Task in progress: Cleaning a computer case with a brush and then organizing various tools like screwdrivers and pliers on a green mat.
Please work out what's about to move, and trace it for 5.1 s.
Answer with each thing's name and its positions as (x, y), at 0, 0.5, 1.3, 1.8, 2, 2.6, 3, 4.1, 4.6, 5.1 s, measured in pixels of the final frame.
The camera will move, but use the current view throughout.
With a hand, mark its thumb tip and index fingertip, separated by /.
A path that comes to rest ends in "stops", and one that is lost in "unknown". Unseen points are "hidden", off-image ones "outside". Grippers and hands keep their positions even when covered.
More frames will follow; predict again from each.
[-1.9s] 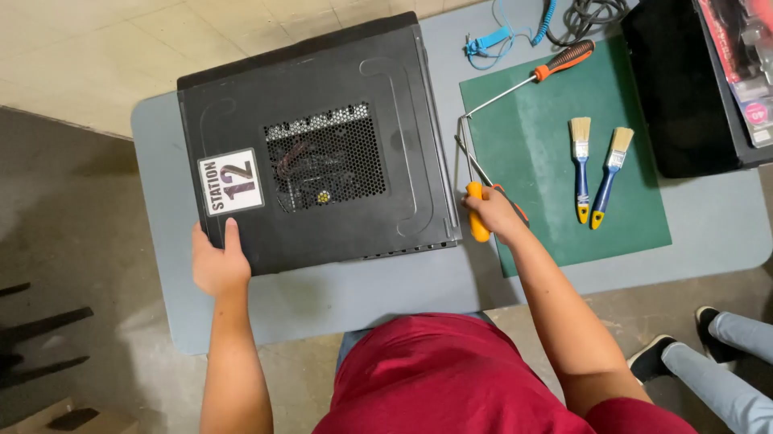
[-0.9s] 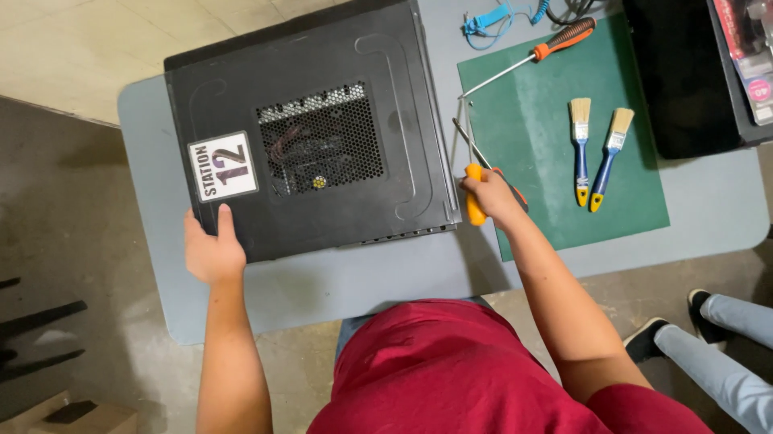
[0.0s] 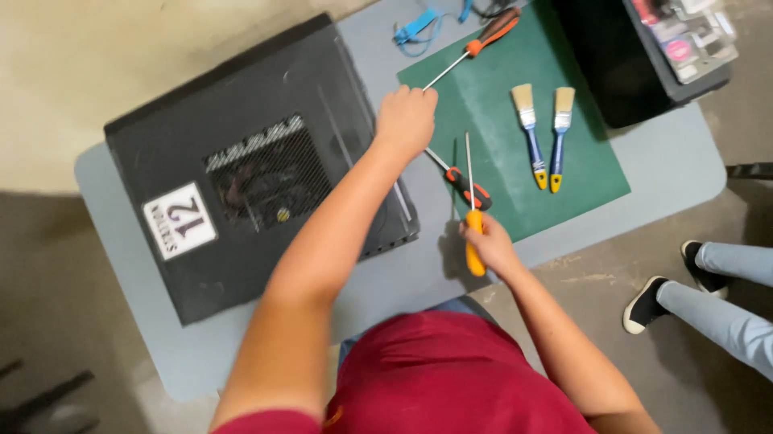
yellow-handled screwdriver: (472, 206) (483, 233) (487, 212) (483, 216) (484, 218) (486, 222) (487, 232) (326, 338) (312, 339) (311, 340)
small screw: hidden hidden (488, 130) (476, 134) (476, 135) (482, 138) (426, 179) (235, 318) hidden hidden
left hand: (428, 114)/(426, 105) (422, 108)/(423, 108) (483, 133)/(479, 131) (482, 126)/(475, 124) (482, 129)/(476, 127) (484, 131)/(477, 127) (486, 137)/(485, 126) (254, 308)/(255, 295) (235, 308)/(238, 295) (235, 309)/(234, 303)
right hand: (462, 226)/(464, 225) (473, 258)/(474, 252) (476, 240)/(478, 233) (475, 245)/(476, 239) (474, 246)/(474, 238) (476, 250)/(477, 243) (473, 263)/(480, 248) (335, 367)/(343, 349) (320, 368)/(326, 348) (315, 370)/(323, 349)

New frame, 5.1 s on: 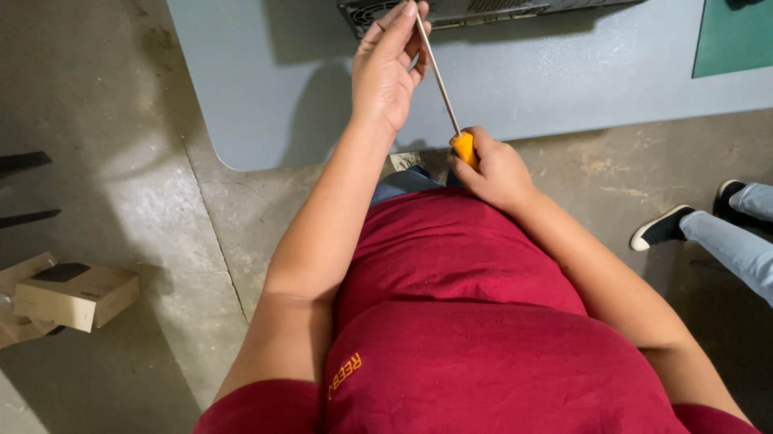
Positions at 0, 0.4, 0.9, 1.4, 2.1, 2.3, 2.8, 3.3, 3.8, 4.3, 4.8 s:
left hand: (413, 12)/(407, 6) (406, 14)/(401, 5) (409, 9)/(400, 25) (407, 12)/(400, 11) (372, 14)/(401, 6) (370, 4)/(406, 4) outside/(418, 1) outside/(418, 3) outside outside/(384, 23) outside
right hand: (453, 160)/(461, 141) (449, 162)/(458, 141) (448, 163)/(458, 144) (450, 160)/(461, 145) (457, 172)/(464, 160) (457, 168)/(463, 152) (457, 166)/(463, 149) (461, 170)/(467, 157) (460, 166)/(465, 152) (462, 160)/(449, 159) (454, 168)/(460, 169)

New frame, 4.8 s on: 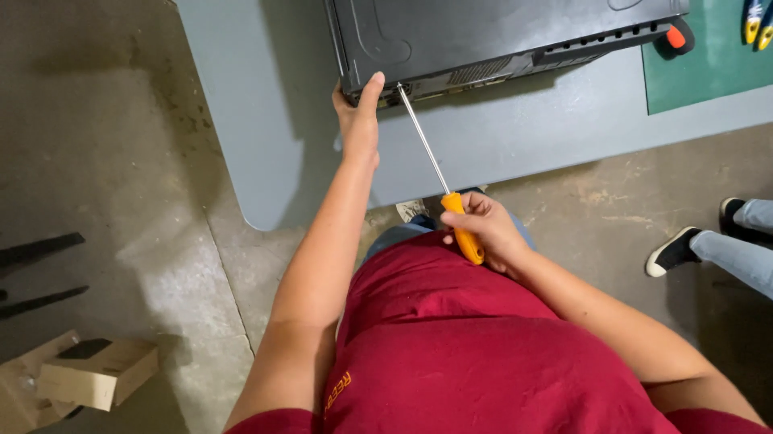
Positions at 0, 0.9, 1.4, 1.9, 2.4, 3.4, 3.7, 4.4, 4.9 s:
right hand: (451, 211)/(457, 212) (445, 206)/(439, 215) (438, 215)/(441, 203) (442, 211)/(444, 206) (442, 212)/(436, 218) (446, 200)/(433, 207) (440, 206)/(433, 213) (440, 213)/(445, 216) (438, 223)/(447, 220)

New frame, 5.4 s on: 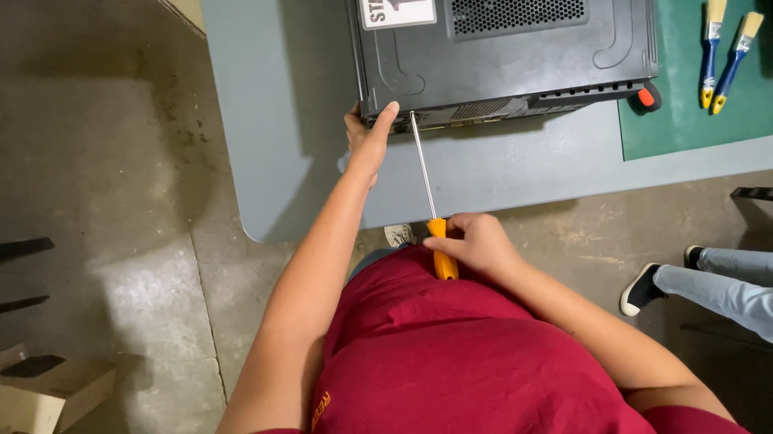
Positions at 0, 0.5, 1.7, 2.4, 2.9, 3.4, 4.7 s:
right hand: (427, 243)/(444, 238) (433, 238)/(448, 234) (442, 229)/(440, 239) (422, 239)/(447, 235) (430, 234)/(422, 241) (437, 227)/(419, 233) (427, 241)/(431, 245)

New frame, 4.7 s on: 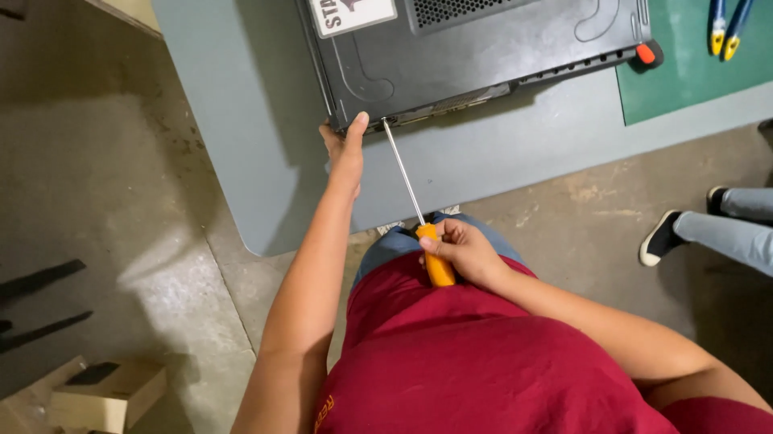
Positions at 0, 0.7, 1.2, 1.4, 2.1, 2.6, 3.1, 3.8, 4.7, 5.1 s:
yellow-handled screwdriver: (417, 210) (411, 212) (408, 214) (407, 215) (407, 215) (408, 217) (406, 219) (400, 220) (403, 219) (409, 221)
right hand: (417, 245)/(424, 246) (416, 243)/(409, 248) (407, 248)/(411, 245) (411, 244)/(399, 243) (404, 257)/(403, 245) (407, 240)/(393, 247) (405, 245)/(395, 245) (396, 244)/(395, 242) (395, 248)/(402, 245) (408, 249)/(404, 245)

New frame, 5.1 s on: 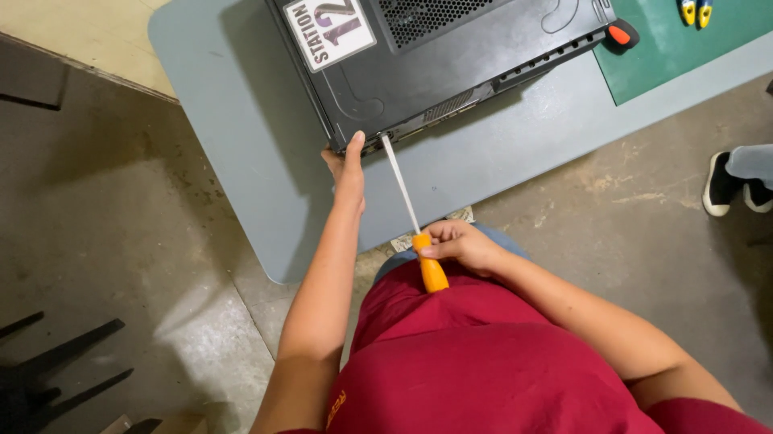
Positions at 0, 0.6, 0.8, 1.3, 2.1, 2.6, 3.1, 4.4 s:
yellow-handled screwdriver: (413, 219) (644, 124) (741, 42) outside outside outside hidden hidden
blue and yellow paintbrush: (687, 8) (687, 8) (687, 8) outside outside outside outside (269, 14)
left hand: (364, 128)/(327, 142) (344, 121)/(303, 91) (357, 96)/(309, 71) (351, 83)/(315, 66) (348, 87)/(308, 74) (354, 81)/(312, 68) (358, 80)/(312, 68) (270, 175)/(274, 160)
right hand: (420, 253)/(416, 251) (591, 172)/(603, 163) (670, 99)/(690, 92) (643, 31)/(664, 13) outside outside outside outside/(251, 7)

